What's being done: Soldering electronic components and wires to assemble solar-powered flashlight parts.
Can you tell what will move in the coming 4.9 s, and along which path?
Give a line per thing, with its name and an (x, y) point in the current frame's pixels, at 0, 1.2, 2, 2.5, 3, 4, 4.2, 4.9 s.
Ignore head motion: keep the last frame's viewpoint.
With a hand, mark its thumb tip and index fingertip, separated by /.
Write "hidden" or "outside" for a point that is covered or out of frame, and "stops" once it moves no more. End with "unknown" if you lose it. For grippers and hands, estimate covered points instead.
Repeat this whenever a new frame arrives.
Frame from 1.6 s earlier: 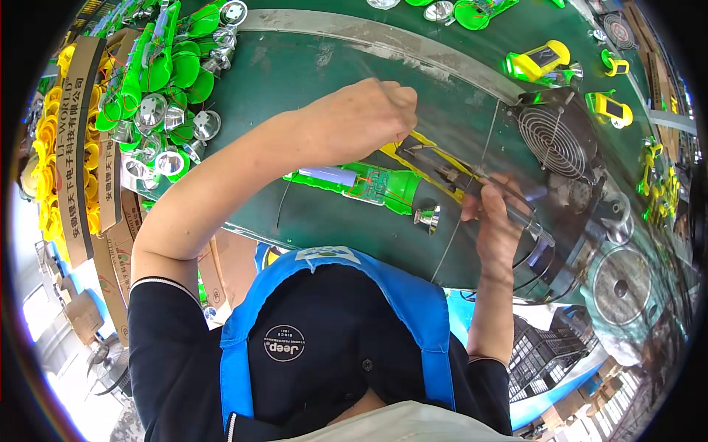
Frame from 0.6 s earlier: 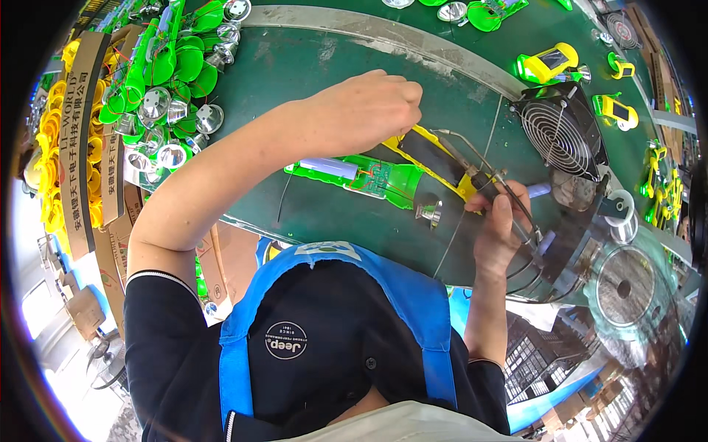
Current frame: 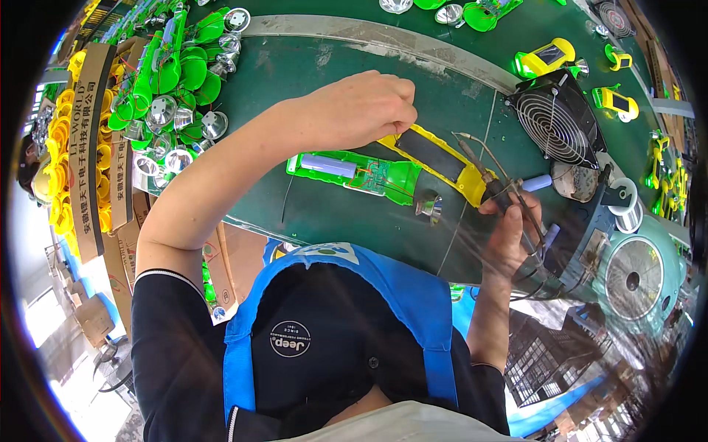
soldering iron with solder feed tube: (500, 194) (511, 198) (504, 207) (502, 219) (469, 197) (500, 196) (498, 197) (480, 228)
yellow solar panel cover: (434, 158) (407, 165) (403, 164) (404, 165) (401, 161) (409, 160) stops
left hand: (395, 130)/(392, 128) (406, 178)/(410, 174) (402, 177)/(407, 173) (399, 179)/(405, 174) (403, 179)/(406, 174) (306, 180)/(293, 168) (302, 188)/(299, 179) (374, 202)/(372, 202)
right hand: (514, 209)/(513, 192) (529, 208)/(517, 192) (495, 203)/(494, 192) (508, 217)/(505, 207) (465, 213)/(482, 195) (513, 210)/(513, 192) (511, 212)/(511, 193) (486, 225)/(482, 214)

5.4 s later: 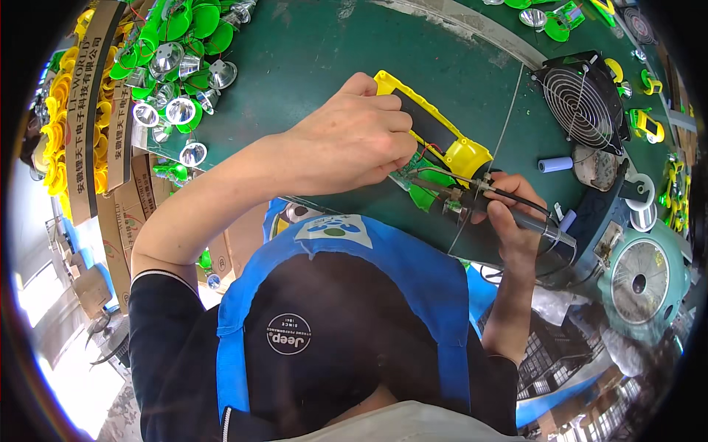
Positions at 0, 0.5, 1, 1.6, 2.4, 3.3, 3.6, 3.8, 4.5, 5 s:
soldering iron with solder feed tube: (492, 209) (493, 205) (536, 203) (534, 197) (519, 202) (547, 196) (553, 195) (555, 202) hidden hidden
yellow solar panel cover: (431, 122) (431, 122) (440, 132) (407, 31) outside stops
green flashlight body with battery: (403, 168) (403, 168) (403, 168) (412, 57) hidden outside stops
pair of green flashlight bodies: (555, 17) (555, 17) (555, 17) (555, 17) (565, 17) (171, 235) (188, 240) (184, 192) (171, 206) (171, 206)
left hand: (388, 159)/(387, 160) (388, 159)/(385, 159) (407, 116)/(416, 101) (355, 59)/(361, 27) (574, 30)/(567, 6) (182, 252)/(158, 226) (182, 228)/(169, 233) (185, 186)/(170, 196) unknown
right hand: (489, 202)/(491, 190) (499, 206)/(498, 187) (553, 219)/(543, 200) (548, 214)/(540, 198) (529, 218)/(522, 203) (542, 205)/(553, 187) (556, 196)/(554, 179) (556, 201)/(556, 186) (539, 156)/(539, 144) (543, 180)/(543, 170)

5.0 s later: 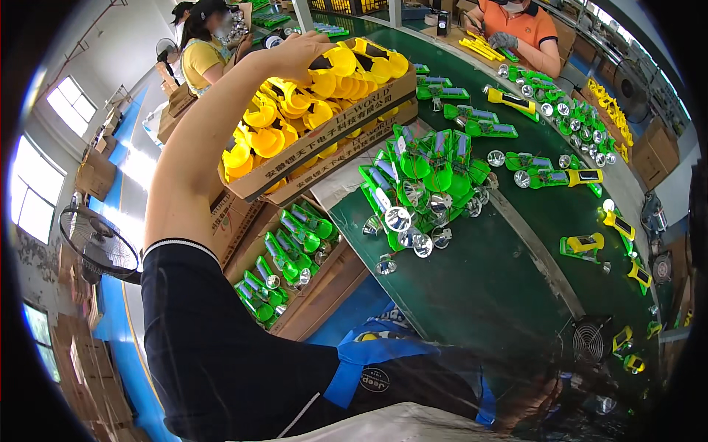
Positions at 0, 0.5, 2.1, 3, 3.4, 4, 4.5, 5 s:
soldering iron with solder feed tube: hidden (557, 389) (547, 359) (575, 353) (530, 387) (529, 382) (529, 384) (546, 387)
yellow solar panel cover: hidden (311, 38) (525, 338) (537, 318) stops
yellow solar panel cover: hidden (318, 35) (553, 303) stops
yellow solar panel cover: hidden (322, 30) (555, 279) stops
green flashlight body with battery: (529, 161) (529, 161) (542, 177) (512, 326) stops
left hand: (303, 81)/(336, 47) (308, 50)/(322, 16) (562, 199)/(565, 180) (503, 329)/(507, 303) (525, 328)/(531, 323) (511, 335)/(518, 333) stops
right hand: (551, 379)/(552, 374) (553, 392)/(557, 387) (538, 370)/(551, 364) (570, 360)/(579, 356) (537, 395)/(535, 389) (529, 384)/(531, 381) (527, 385)/(530, 383) (547, 397)/(550, 390)

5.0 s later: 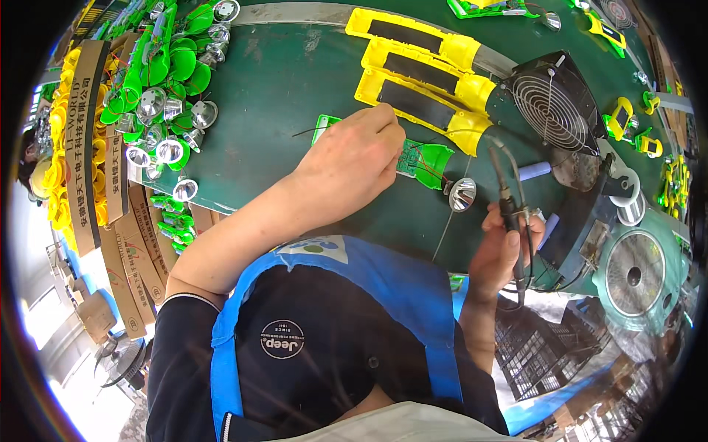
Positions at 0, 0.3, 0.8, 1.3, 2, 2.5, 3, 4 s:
soldering iron with solder feed tube: (510, 214) (522, 186) (482, 168) (493, 159) (495, 163) (490, 167) (501, 168) (466, 148)
yellow solar panel cover: (421, 107) (421, 107) (424, 135) (425, 138) (424, 137) (427, 135) (427, 135) (404, 142)
green flashlight body with battery: (387, 151) (366, 160) (359, 161) stops
left hand: (385, 159)/(387, 152) (400, 156)/(405, 136) (363, 119)/(361, 117) (381, 116)/(380, 113) (382, 113)/(383, 112) (383, 113)/(380, 112) (383, 112)/(381, 111) (411, 158)/(414, 153)
right hand: (517, 236)/(523, 214) (514, 204)/(536, 186) (471, 182)/(495, 166) (483, 152)/(481, 149) (481, 154)/(481, 149) (508, 176)/(500, 159) (520, 184)/(516, 166) (486, 169)/(484, 149)

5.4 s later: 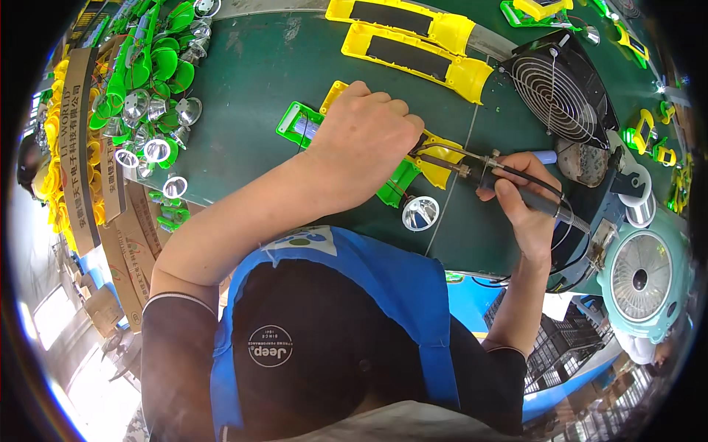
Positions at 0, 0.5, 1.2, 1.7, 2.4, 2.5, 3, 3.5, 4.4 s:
soldering iron with solder feed tube: (503, 186) (490, 178) (509, 180) (497, 194) (472, 199) (472, 199) (486, 194) (513, 146) (493, 161)
yellow solar panel cover: (396, 133) (398, 133) (394, 129) (394, 129) (394, 129) (394, 129) (394, 129) (405, 134) outside
yellow solar panel cover: (416, 60) (416, 60) (416, 60) (416, 60) (416, 60) (416, 60) (416, 60) (416, 60) (427, 127)
green flashlight body with battery: (350, 152) (350, 152) (350, 152) (350, 152) (350, 152) (350, 152) (350, 152) (350, 152) outside
left hand: (398, 139)/(394, 139) (401, 138)/(393, 140) (351, 104)/(371, 95) (338, 164)/(353, 161) (351, 162)/(345, 162) (351, 160)/(346, 162) (349, 160)/(343, 163) (381, 102)/(391, 86) outside
right hand: (496, 181)/(498, 170) (488, 201)/(505, 179) (526, 206)/(521, 180) (517, 214)/(510, 185) (461, 194)/(463, 178) (461, 196)/(462, 179) (498, 201)/(496, 179) (515, 162)/(526, 141) (475, 157)/(500, 143)

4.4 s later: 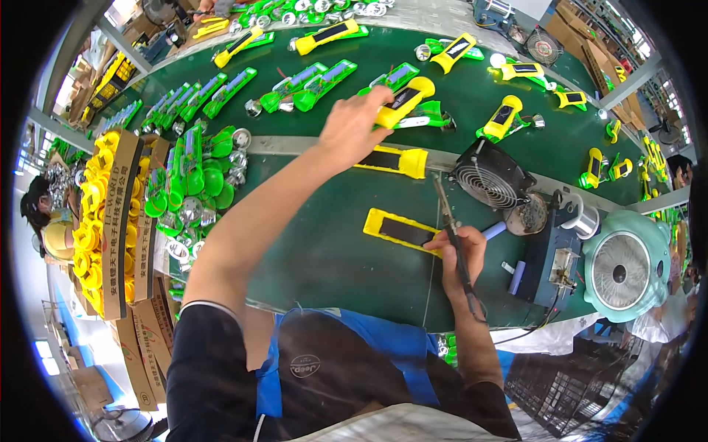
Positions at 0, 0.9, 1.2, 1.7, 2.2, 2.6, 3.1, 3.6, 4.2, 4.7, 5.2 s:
soldering iron with solder feed tube: (456, 243) (430, 221) (468, 223) (449, 276) (441, 278) (440, 278) (463, 273) (467, 219) (455, 242) (452, 244) (452, 247)
yellow solar panel cover: (405, 102) (438, 118) stops
yellow solar panel cover: (407, 232) (391, 212) (388, 205) (388, 205) (388, 205) (388, 205) (388, 205) (388, 205) (403, 236) stops
green flashlight body with battery: (407, 116) (430, 133) stops
green flashlight body with battery: (391, 80) (298, 200) (365, 248) stops
left hand: (383, 134)/(385, 103) (304, 208)/(314, 179) (362, 274)/(360, 230) (375, 249)/(374, 245) (371, 255)/(373, 251) (371, 253)/(370, 250) (370, 252)/(370, 248) (405, 243)/(408, 236) (366, 227)/(362, 228) (375, 229)/(372, 228) (376, 228)/(373, 228)
right hand: (443, 244)/(458, 229) (418, 220)/(429, 207) (458, 229)/(472, 212) (460, 282)/(461, 275) (443, 282)/(448, 274) (444, 284)/(449, 275) (471, 281)/(473, 265) (464, 233)/(477, 216) (459, 247)/(463, 238) (446, 242)/(447, 237) (448, 247)/(450, 241)

